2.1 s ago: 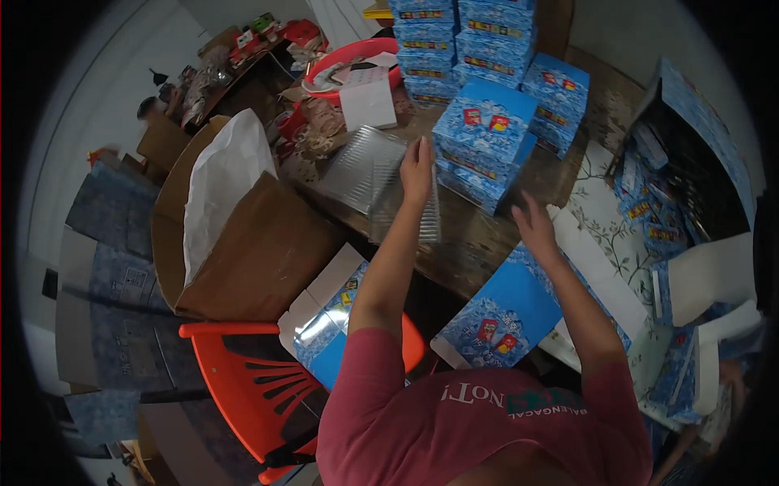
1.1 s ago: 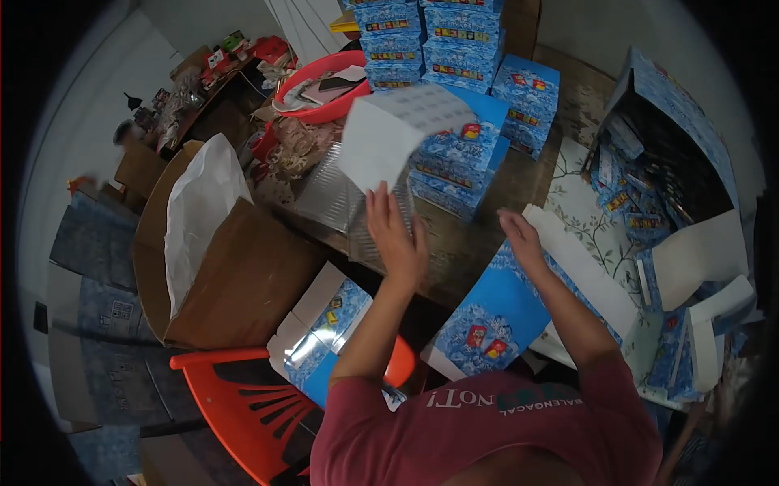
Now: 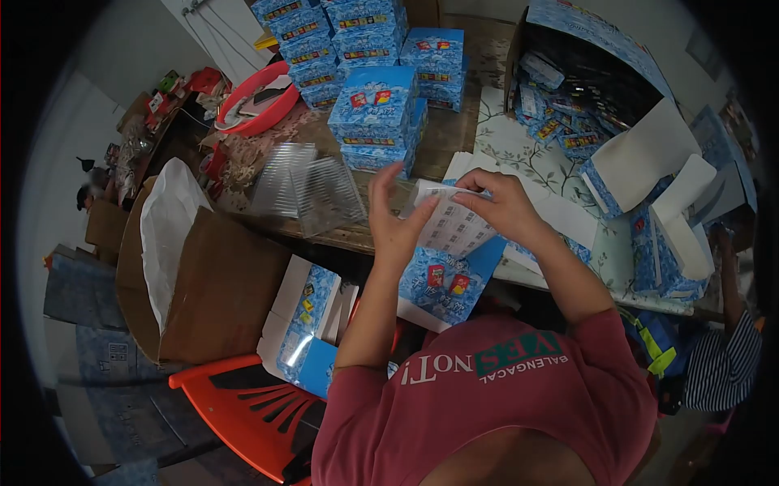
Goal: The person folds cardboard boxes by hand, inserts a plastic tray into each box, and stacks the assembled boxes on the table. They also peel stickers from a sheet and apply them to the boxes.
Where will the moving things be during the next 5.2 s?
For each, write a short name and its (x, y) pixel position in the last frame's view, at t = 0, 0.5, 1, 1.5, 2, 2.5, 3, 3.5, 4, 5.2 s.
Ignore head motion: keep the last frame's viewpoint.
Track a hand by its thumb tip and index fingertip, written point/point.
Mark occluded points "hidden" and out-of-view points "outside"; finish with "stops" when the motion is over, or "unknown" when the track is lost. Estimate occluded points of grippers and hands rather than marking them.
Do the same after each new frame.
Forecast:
white sticker sheet: (452, 222) (428, 234) (403, 231) (376, 181) (376, 178) (388, 198) (400, 200) (405, 208) (401, 215) (325, 135)
left hand: (425, 186)/(417, 172) (413, 198)/(413, 192) (376, 184)/(379, 183) (353, 129)/(345, 117) (361, 128)/(350, 115) (353, 146)/(355, 142) (370, 151)/(374, 158) (368, 159)/(373, 164) (362, 164)/(368, 171) (363, 153)/(362, 151)
right hand: (458, 203)/(458, 188) (434, 197)/(432, 190) (404, 188)/(398, 183) (362, 121)/(366, 123) (367, 118)/(373, 112) (371, 157)/(374, 152) (384, 153)/(387, 148) (379, 166)/(383, 156) (382, 166)/(383, 161) (377, 155)/(377, 158)

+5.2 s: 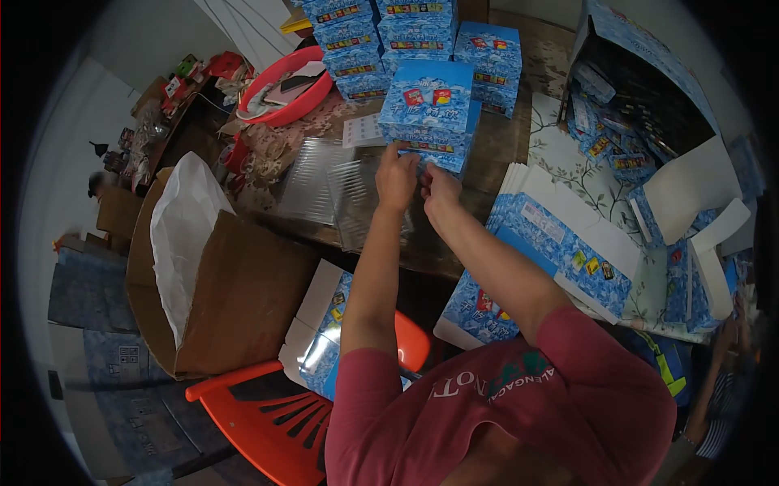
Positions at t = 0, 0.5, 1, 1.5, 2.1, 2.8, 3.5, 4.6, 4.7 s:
pair of closed blue boxes: (428, 114) (428, 114) (428, 114) (428, 114) (438, 111) (554, 15) (510, 1) (544, 22) (544, 22)
left hand: (415, 159)/(414, 158) (417, 162)/(412, 156) (422, 164)/(414, 157) (422, 165)/(413, 155) (375, 122)/(388, 117) (473, 16)/(478, 17) (513, 60)/(480, 40) (521, 229)/(512, 207) (521, 222)/(513, 202)
right hand: (429, 163)/(429, 166) (429, 159)/(427, 165) (457, 175)/(460, 187) (495, 146)/(496, 156) (478, 125)/(471, 136) (583, 46)/(556, 41) (534, 19)/(524, 17) (579, 216)/(574, 216) (578, 211)/(574, 212)

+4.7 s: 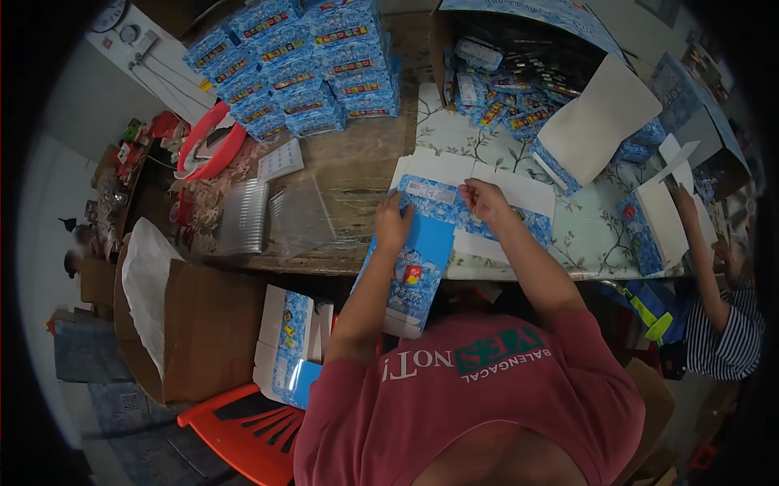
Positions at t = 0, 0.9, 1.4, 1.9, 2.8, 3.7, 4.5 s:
blue folding box with white interior: (432, 219) (428, 206) (351, 143) (418, 174) (415, 189) (358, 120) (367, 126)
blue folding box with white interior: hidden (410, 239) (410, 239) (410, 239) (410, 239) (410, 239) (438, 203)
left hand: (409, 208)/(397, 192) (422, 216)/(423, 199) (314, 184)/(280, 158) (431, 184)/(425, 184) (374, 177)/(373, 166) (355, 193)/(357, 185) (407, 191)/(392, 184)
right hand: (466, 181)/(465, 183) (480, 201)/(480, 202) (476, 151)/(473, 136) (456, 227)/(458, 195) (430, 193)/(416, 175) (575, 181)/(569, 171) (469, 191)/(468, 188)

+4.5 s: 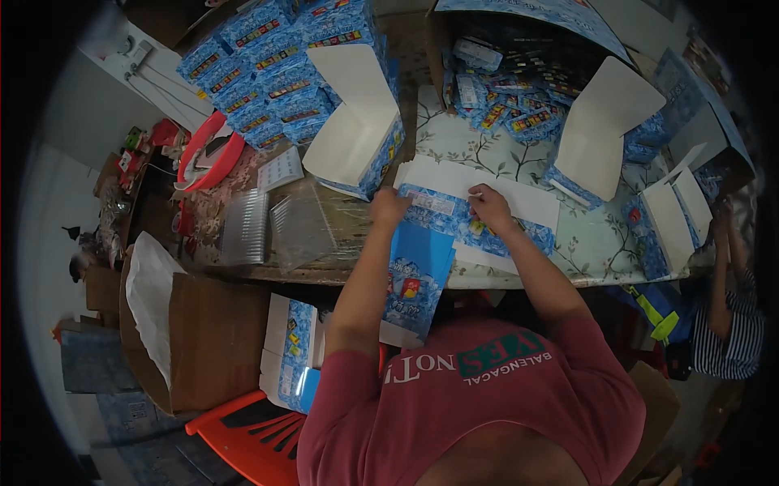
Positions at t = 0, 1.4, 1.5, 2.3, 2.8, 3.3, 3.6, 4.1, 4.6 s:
blue folding box with white interior: (436, 222) (618, 173) (593, 135) (457, 193) (483, 193) (463, 205) (475, 211) (514, 176) (457, 160)
left hand: (407, 200)/(392, 192) (419, 171)/(392, 129) (383, 182)/(346, 137) (475, 216)/(467, 215) (438, 161)/(445, 147) (408, 178)/(407, 167) (417, 180)/(406, 174) (474, 236)/(487, 226) (288, 223)/(271, 226)
right hand: (470, 199)/(470, 195) (544, 182)/(537, 161) (539, 182)/(536, 163) (497, 240)/(502, 210) (518, 191)/(512, 177) (468, 221)/(456, 201) (485, 197)/(482, 163) (559, 161)/(548, 151) (514, 186)/(511, 170)

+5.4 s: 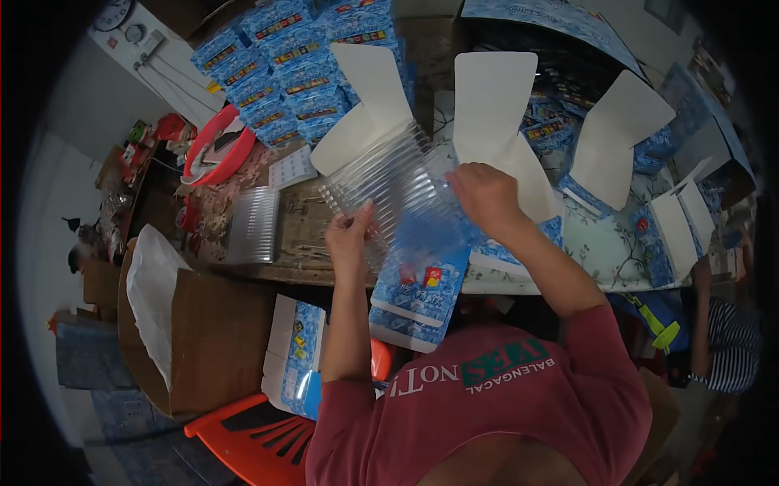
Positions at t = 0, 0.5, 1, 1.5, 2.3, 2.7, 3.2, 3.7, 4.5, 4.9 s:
blue folding box with white interior: (365, 128) (365, 128) (365, 128) (369, 140) (340, 167) (418, 206) (426, 225) (434, 241) (420, 215) (473, 239)
blue folding box with white interior: (505, 164) (503, 161) (511, 177) (511, 177) (511, 177) (511, 177) (522, 181) (537, 178) (528, 221) (509, 247)
blue folding box with white interior: (609, 148) (609, 148) (609, 148) (614, 151) (505, 142) (502, 147) (509, 141) (530, 141) (501, 199) (514, 211)
clear ribbed plastic tray: (396, 200) (369, 136) (308, 112) hidden hidden (411, 211) hidden hidden hidden hidden
left hand: (359, 207)/(358, 213) (342, 135)/(335, 141) (293, 106)/(293, 113) (320, 138)/(308, 142) (312, 202)/(310, 204) (343, 218)/(336, 213) (356, 201)/(357, 204) (363, 237)/(365, 247) (399, 245)/(409, 241) (426, 237)/(422, 224)
right hand: (458, 178)/(466, 174) (529, 153)/(536, 150) (651, 164)/(647, 170) (639, 180)/(642, 180) (540, 132)/(541, 129) (395, 256)/(411, 240) (471, 186)/(475, 159) (510, 179)/(510, 163) (462, 275)/(460, 267) (643, 242)/(646, 234)

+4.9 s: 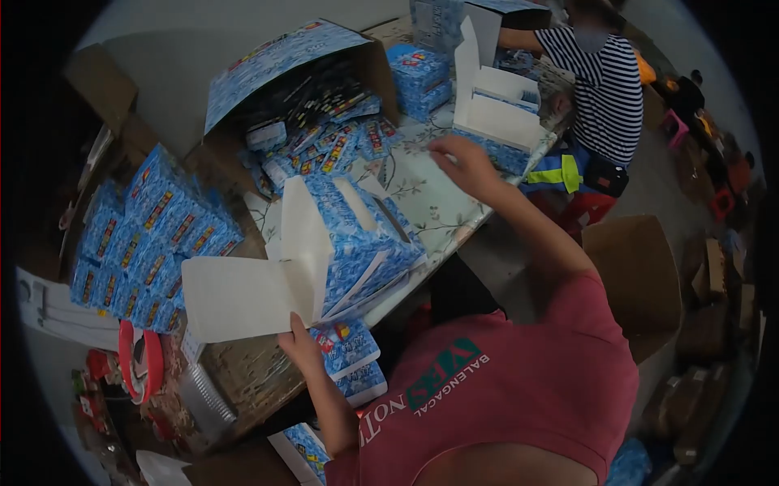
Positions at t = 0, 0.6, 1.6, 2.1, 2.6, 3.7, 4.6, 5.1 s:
blue folding box with white interior: (319, 289) (337, 269) (416, 231) (411, 241) (452, 242) (527, 152) (503, 161) (503, 161)
blue folding box with white interior: (365, 265) (365, 263) (459, 227) (453, 222) (479, 223) (524, 134) (502, 138) (502, 138)
blue folding box with white interior: (335, 241) (354, 227) (445, 187) (413, 203) (471, 215) (514, 118) (490, 121) (490, 121)
blue folding box with white interior: (497, 124) (497, 124) (496, 120) (407, 103) (463, 145) (499, 94) (476, 103) (476, 103)
empty brown cardboard carton: (633, 286) (622, 287) (568, 247) (568, 247) (568, 247) (568, 247) (568, 247) hidden
blue folding box with white interior: (344, 343) (344, 343) (344, 343) (344, 343) (344, 343) (344, 343) (313, 301) (295, 333)
left hand: (295, 315)/(288, 308) (289, 287)/(282, 290) (352, 244)/(339, 235) (354, 222)/(358, 219) (397, 207)/(394, 193) (352, 319)/(326, 309) (292, 294)/(269, 291) (253, 335)/(251, 332)
right hand: (437, 163)/(434, 155) (582, 311)/(585, 312) (506, 141)/(506, 132) (502, 96)/(502, 91) (475, 185)/(477, 176) (440, 140)/(439, 137) (324, 290)/(321, 279) (299, 286)/(305, 285)

